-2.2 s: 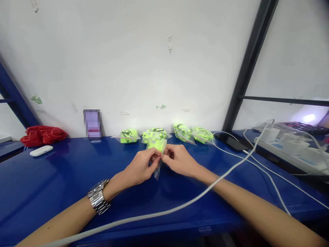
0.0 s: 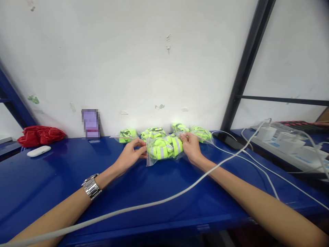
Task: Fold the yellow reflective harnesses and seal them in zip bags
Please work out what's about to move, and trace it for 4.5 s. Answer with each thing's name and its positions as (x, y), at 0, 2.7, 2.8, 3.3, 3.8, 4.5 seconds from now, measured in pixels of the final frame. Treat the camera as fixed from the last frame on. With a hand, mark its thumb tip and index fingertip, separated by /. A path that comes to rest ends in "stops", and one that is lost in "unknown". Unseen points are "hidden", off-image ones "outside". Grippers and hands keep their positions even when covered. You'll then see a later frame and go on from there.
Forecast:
yellow reflective harness: (166, 148) (154, 152) stops
clear plastic zip bag: (163, 149) (87, 116) (87, 127) (94, 150) (100, 145) (97, 146)
left hand: (148, 146)/(145, 145) (100, 126)/(67, 108) (97, 135)/(78, 120) (92, 143)/(94, 136) (116, 144)/(116, 141) (130, 145)/(131, 144)
right hand: (180, 134)/(181, 140) (167, 150)/(162, 141) (166, 152)/(160, 143) (161, 157)/(158, 142) (170, 152)/(162, 138) (169, 150)/(165, 143)

